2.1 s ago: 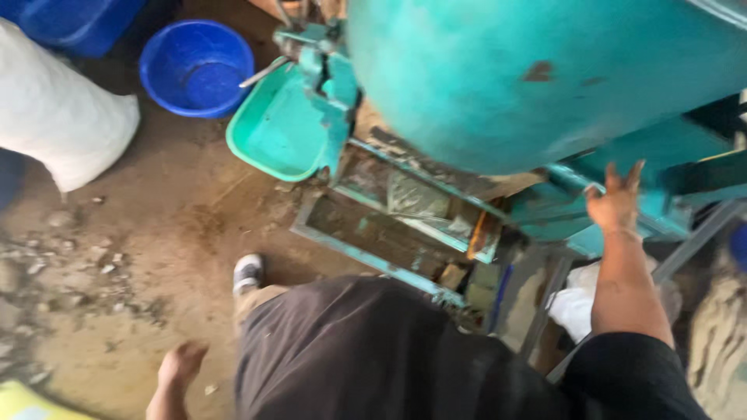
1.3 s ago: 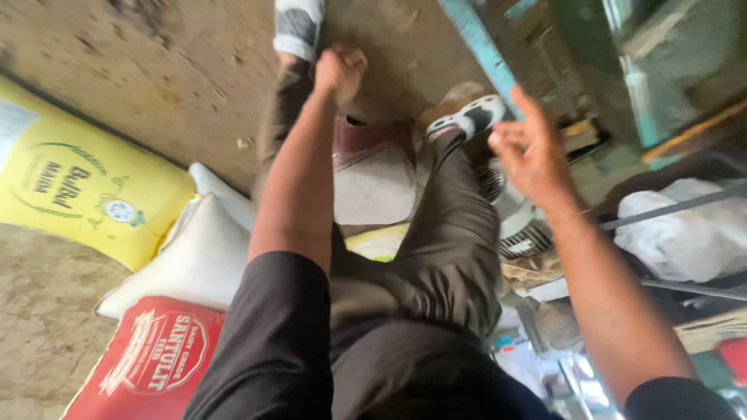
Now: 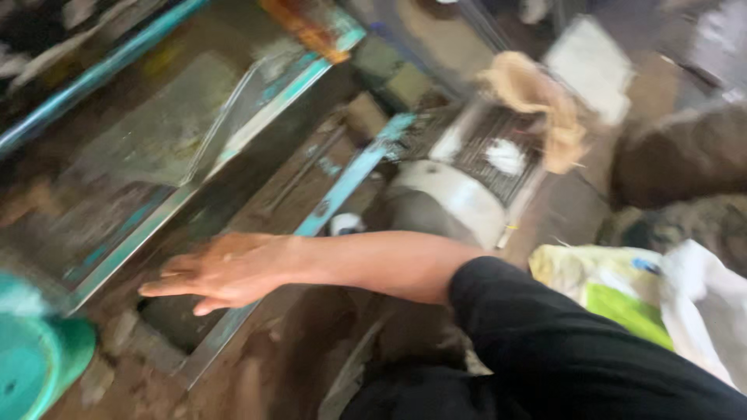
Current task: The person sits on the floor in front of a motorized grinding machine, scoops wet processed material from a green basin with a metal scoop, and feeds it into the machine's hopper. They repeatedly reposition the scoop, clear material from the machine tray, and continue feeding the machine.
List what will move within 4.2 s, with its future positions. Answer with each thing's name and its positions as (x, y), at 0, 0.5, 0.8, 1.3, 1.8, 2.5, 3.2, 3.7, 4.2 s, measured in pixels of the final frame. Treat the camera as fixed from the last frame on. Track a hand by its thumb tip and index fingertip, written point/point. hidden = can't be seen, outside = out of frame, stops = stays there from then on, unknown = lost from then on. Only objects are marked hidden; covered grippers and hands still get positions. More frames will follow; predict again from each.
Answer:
metal scoop: (163, 126) (163, 126) (163, 126) (156, 90) (159, 118) (235, 200) (228, 246) (187, 285) (192, 287)
left hand: (292, 344)/(291, 321) (253, 340)/(240, 307) (230, 335)/(220, 298) (235, 339)/(227, 293) (262, 352)/(251, 299) (310, 319)/(313, 311) (321, 330)/(310, 316) (319, 339)/(320, 335) (312, 335)/(311, 322)
right hand: (198, 320)/(138, 291) (234, 268)/(184, 235) (222, 232)/(183, 194) (210, 135)/(193, 124) (211, 180)/(205, 174) (263, 252)/(268, 241) (264, 301)/(267, 298) (224, 291)/(228, 278) (298, 21)/(327, 5)

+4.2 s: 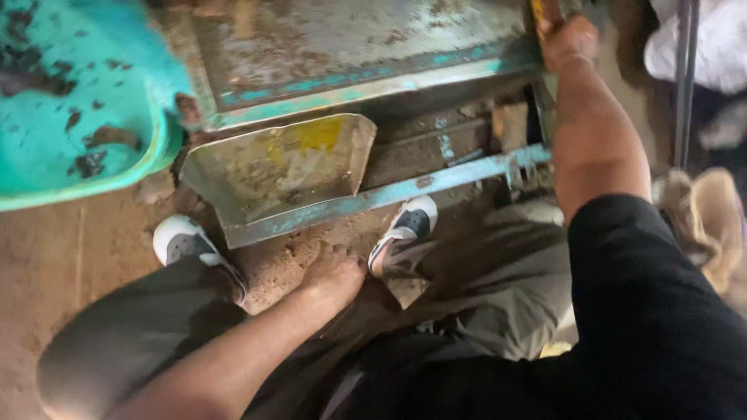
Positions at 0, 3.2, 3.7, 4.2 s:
left hand: (352, 280)/(354, 268) (364, 272)/(364, 233) (350, 290)/(351, 253) (359, 289)/(355, 258)

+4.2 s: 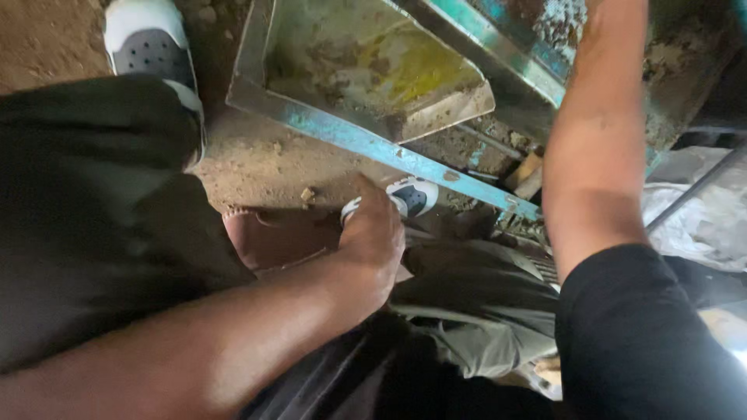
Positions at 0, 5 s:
left hand: (373, 251)/(383, 215) (360, 278)/(367, 251)

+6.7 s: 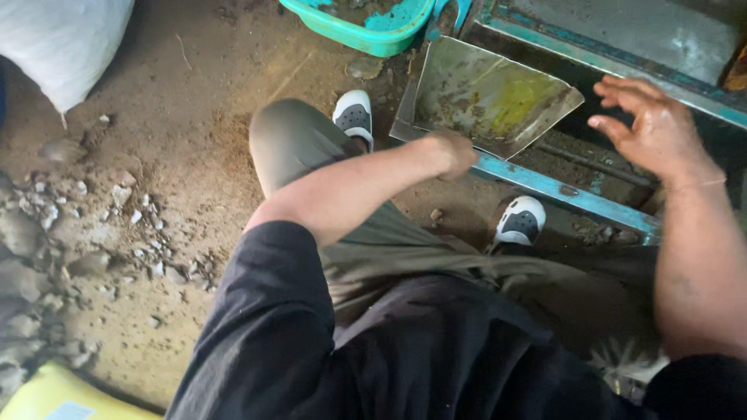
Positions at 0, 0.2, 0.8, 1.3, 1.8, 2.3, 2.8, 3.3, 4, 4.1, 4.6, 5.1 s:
metal scoop: (490, 99) (490, 99) (483, 95) (482, 98) (473, 97) (464, 100) (463, 115) (468, 114) (482, 101) (486, 100) (486, 102) (478, 109)
left hand: (449, 172)/(453, 169) (438, 180)/(443, 177) (445, 228)/(450, 220) (468, 217)/(476, 205) (473, 208)/(478, 192) (450, 184)/(462, 171) (465, 178)/(474, 173) (465, 170)/(473, 164) (475, 175)/(473, 173) (476, 177)/(474, 177) (478, 187)/(477, 183) (478, 184)/(479, 181)
right hand: (590, 124)/(597, 94) (590, 134)/(598, 101) (592, 127)/(604, 89) (587, 122)/(604, 82) (576, 127)/(588, 91) (548, 142)/(558, 120) (525, 142)/(530, 124) (523, 136)/(526, 114) (535, 154)/(534, 123) (535, 157)/(534, 126) (522, 162)/(525, 129) (520, 149)/(519, 118)

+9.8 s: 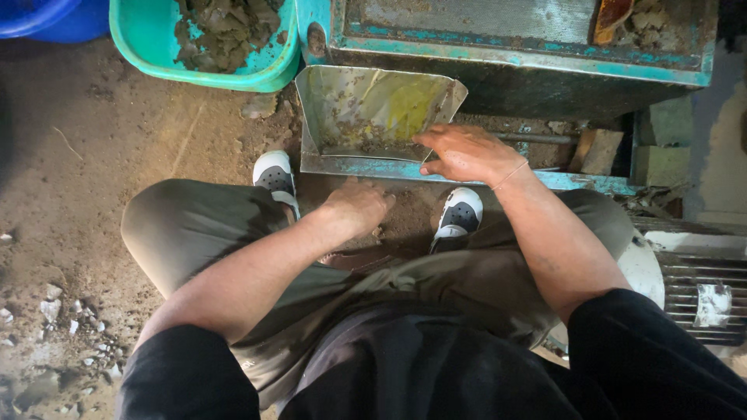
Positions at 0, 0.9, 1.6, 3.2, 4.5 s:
left hand: (372, 216)/(385, 203) (377, 212)/(384, 203) (373, 217)/(387, 202) (383, 220)/(385, 218) (408, 216)/(419, 196)
right hand: (423, 175)/(416, 140) (423, 176)/(416, 141) (422, 178)/(414, 142) outside/(649, 3) unknown

